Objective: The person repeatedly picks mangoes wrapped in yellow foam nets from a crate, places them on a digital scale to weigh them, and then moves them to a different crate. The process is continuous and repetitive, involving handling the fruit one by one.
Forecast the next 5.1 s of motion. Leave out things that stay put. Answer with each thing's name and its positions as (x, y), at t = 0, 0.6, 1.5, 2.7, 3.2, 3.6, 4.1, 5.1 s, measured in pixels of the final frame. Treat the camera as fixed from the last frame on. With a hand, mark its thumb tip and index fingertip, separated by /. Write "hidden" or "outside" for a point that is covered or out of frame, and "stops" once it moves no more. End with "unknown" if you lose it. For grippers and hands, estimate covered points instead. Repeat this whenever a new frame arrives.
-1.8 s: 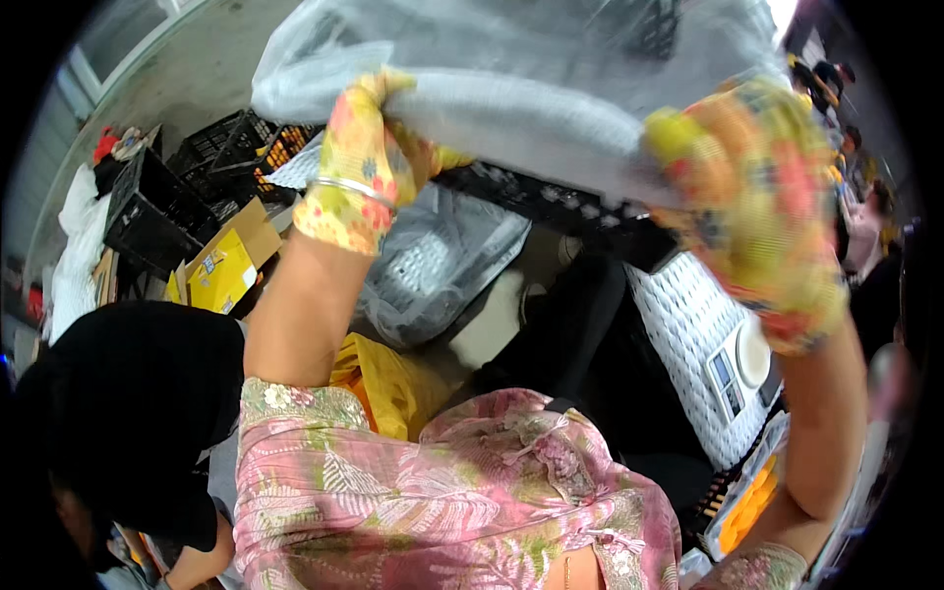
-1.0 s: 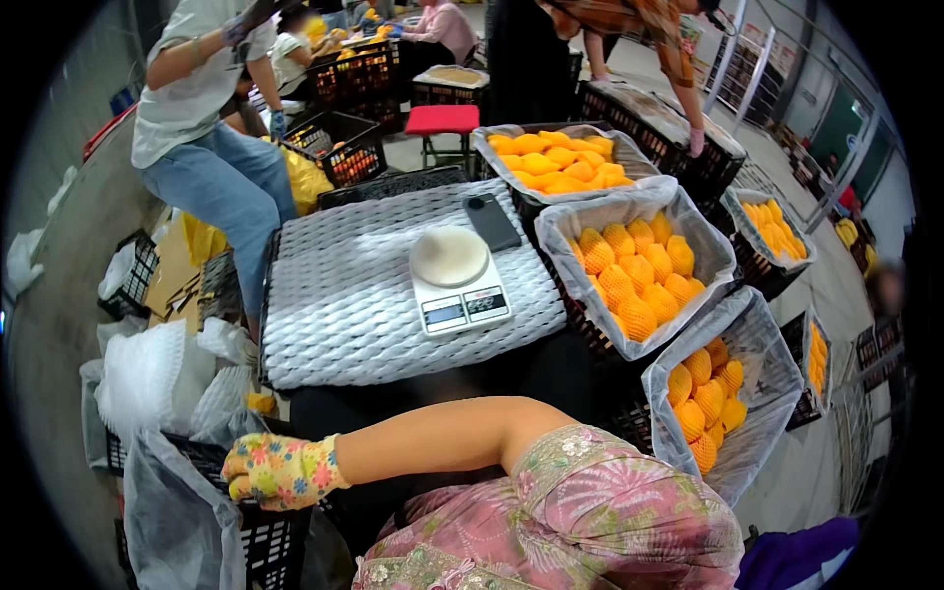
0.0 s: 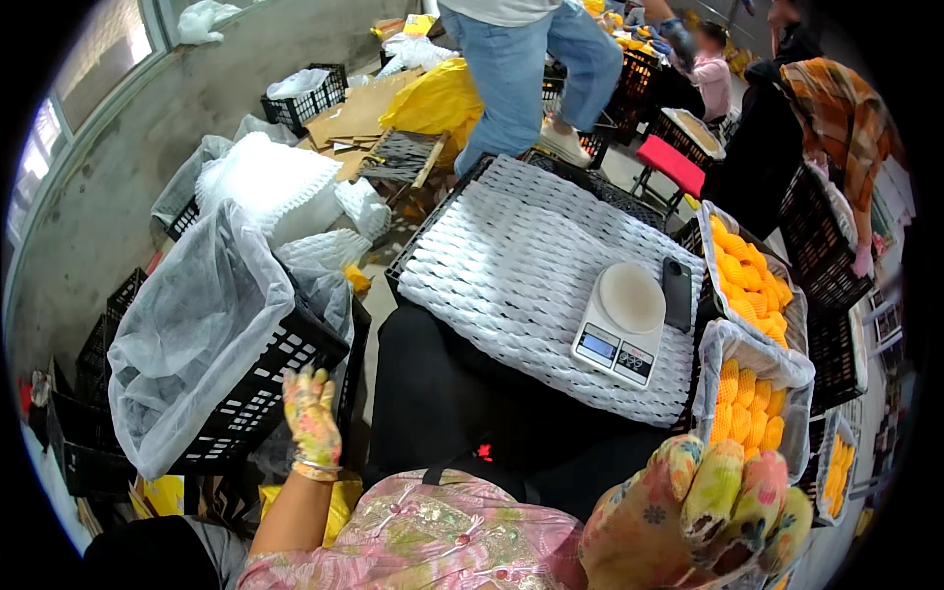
thin pink string: hidden hidden (717, 71) (717, 71) (618, 146) (647, 129) (595, 141) (621, 150)
white crate liner: hidden hidden (583, 132) (583, 132) (583, 132) (583, 132) (583, 132) (608, 181)
left hand: (298, 383)/(293, 368) (510, 290)/(495, 249) (531, 242)/(527, 222) (571, 226)/(576, 220) (571, 236)/(576, 229) (570, 232)/(574, 226) (571, 235)/(575, 227) (568, 228)/(572, 224)
right hand: outside/(815, 553) (681, 400)/(700, 373) (706, 457)/(715, 457) (660, 192)/(663, 187) (625, 143)/(632, 150) (658, 124)/(654, 132) (613, 162)/(605, 151) (688, 218)/(700, 229)

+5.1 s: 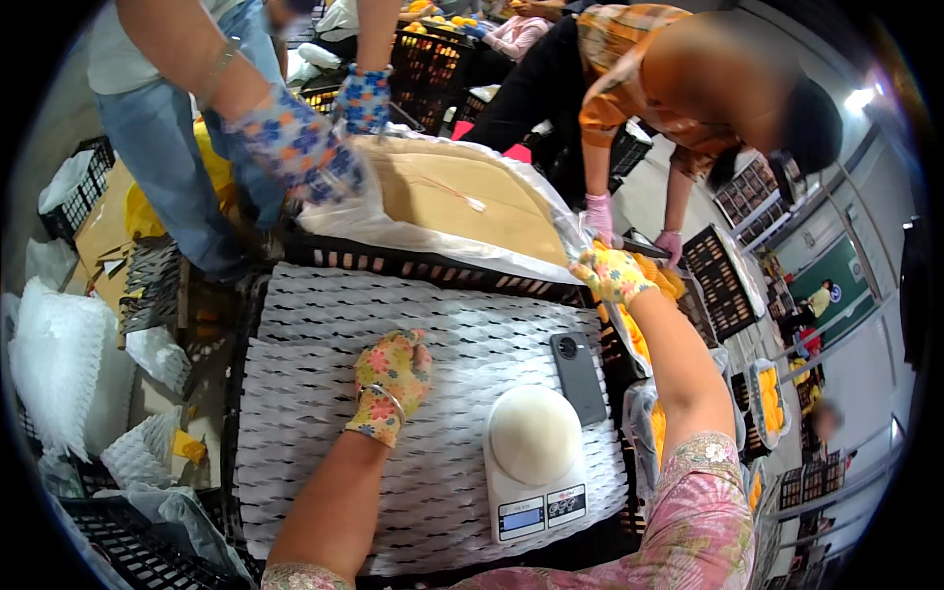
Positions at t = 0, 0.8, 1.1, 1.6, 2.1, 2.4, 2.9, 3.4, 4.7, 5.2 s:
brown cardboard sheet: (460, 199) (460, 199) (458, 208) (497, 183) (736, 454) hidden hidden hidden hidden hidden
white crate liner: (450, 240) (420, 252) (425, 239) stops
left hand: (416, 348)/(419, 336) (395, 344)/(397, 327) (403, 349)/(408, 335) (412, 343)/(409, 325) (503, 421)/(544, 387) outside unknown
right hand: (572, 266)/(584, 267) (533, 247)/(539, 244) (538, 232)/(552, 236) (615, 204)/(608, 197) (752, 452)/(762, 414) outside outside/(487, 588) (536, 559)/(531, 539) (637, 413)/(636, 398) (619, 414)/(613, 406)

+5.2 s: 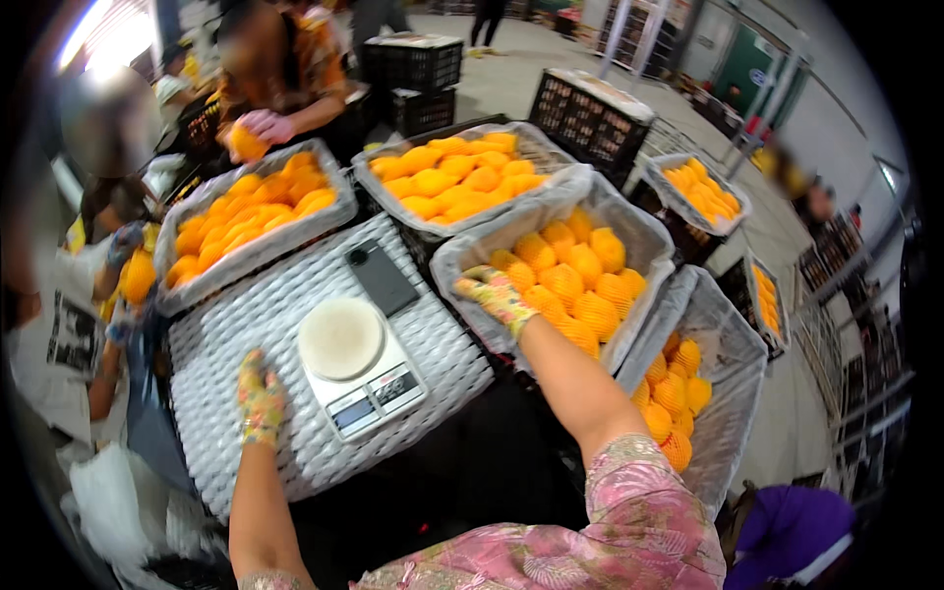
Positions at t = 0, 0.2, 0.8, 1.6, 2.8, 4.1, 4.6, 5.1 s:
mango in yellow foam net: (248, 142) (248, 142) (248, 142) (248, 142) (248, 142) (333, 282) (324, 333) (324, 333)
left hand: (260, 377)/(252, 354) (208, 390)/(190, 368) (279, 383)/(259, 365) stops
right hand: (452, 286)/(455, 282) (451, 286)/(456, 279) (465, 282)/(468, 276) (464, 278)/(467, 277) (470, 275)/(474, 264) (341, 318)/(334, 273) (395, 329)/(392, 290) (411, 343)/(391, 305)

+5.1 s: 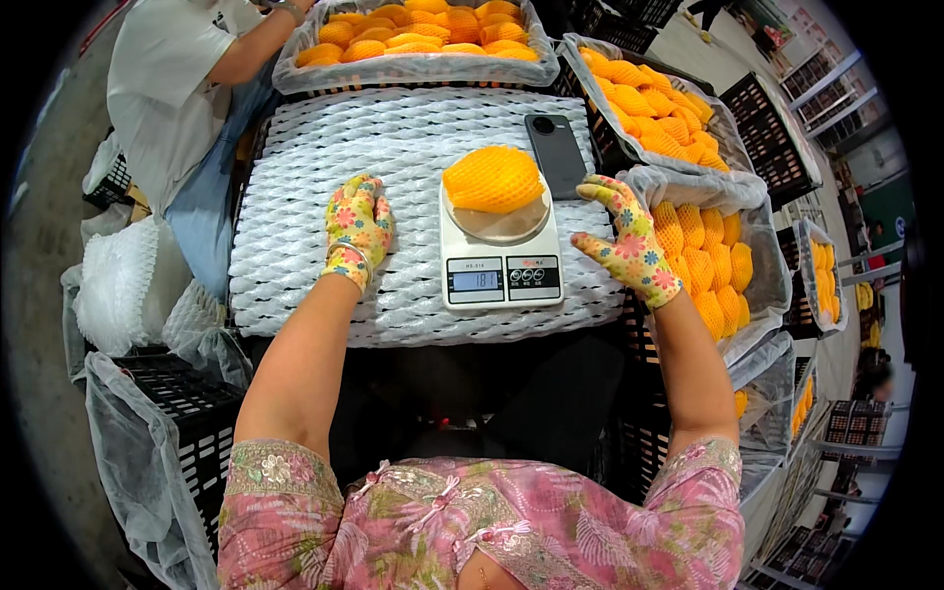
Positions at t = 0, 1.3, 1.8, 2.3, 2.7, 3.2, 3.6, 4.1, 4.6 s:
mango in yellow foam net: (491, 178) (641, 205) (659, 206) stops
right hand: (576, 240)/(579, 192) (628, 244)/(647, 203) (634, 201)/(637, 171) (624, 202)/(629, 187) (649, 218)/(654, 205) stops

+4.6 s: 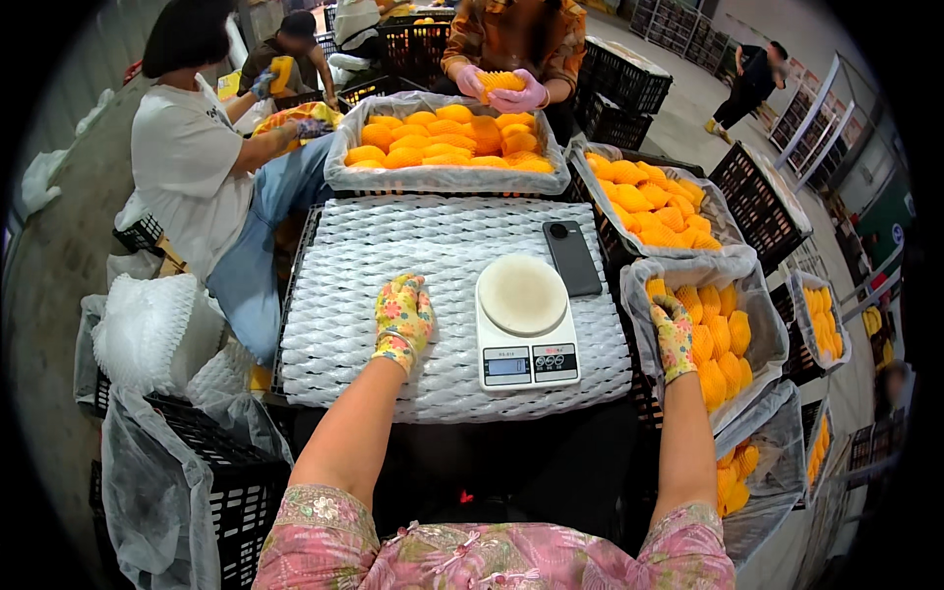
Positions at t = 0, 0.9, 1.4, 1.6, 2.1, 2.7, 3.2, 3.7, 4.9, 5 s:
mango in yellow foam net: (501, 84) (501, 84) (501, 84) (501, 84) (427, 230) (516, 264) (524, 284) (524, 284) (678, 332) (669, 324)
right hand: (653, 307)/(653, 297) (652, 308)/(653, 297) (655, 306)/(655, 295) (643, 293)/(647, 279) (463, 251)/(434, 211) (522, 299)/(525, 239) (583, 307)/(585, 273) (539, 296)/(534, 249) (669, 324)/(678, 307) (656, 308)/(661, 288)

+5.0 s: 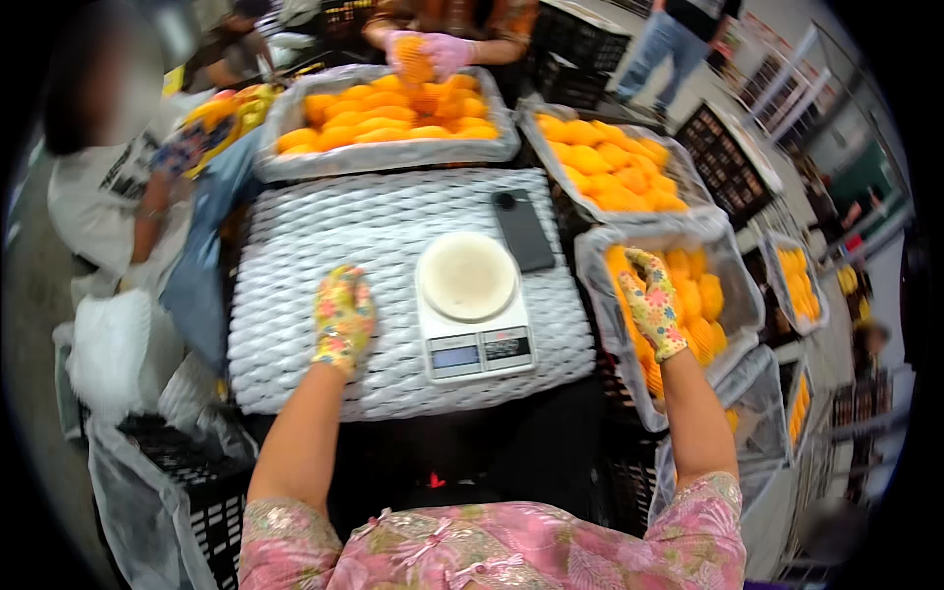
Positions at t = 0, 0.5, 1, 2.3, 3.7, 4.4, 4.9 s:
mango in yellow foam net: (413, 60) (413, 60) (375, 205) (453, 269) (618, 261) stops
mango in yellow foam net: hidden hidden hidden hidden (387, 152) (381, 213) (463, 263)
right hand: (616, 277)/(621, 255) (462, 236)/(460, 207) (392, 229)/(375, 183) (461, 284)/(458, 217) (598, 269)/(606, 238) (389, 237)/(371, 194) (468, 300)/(481, 226)

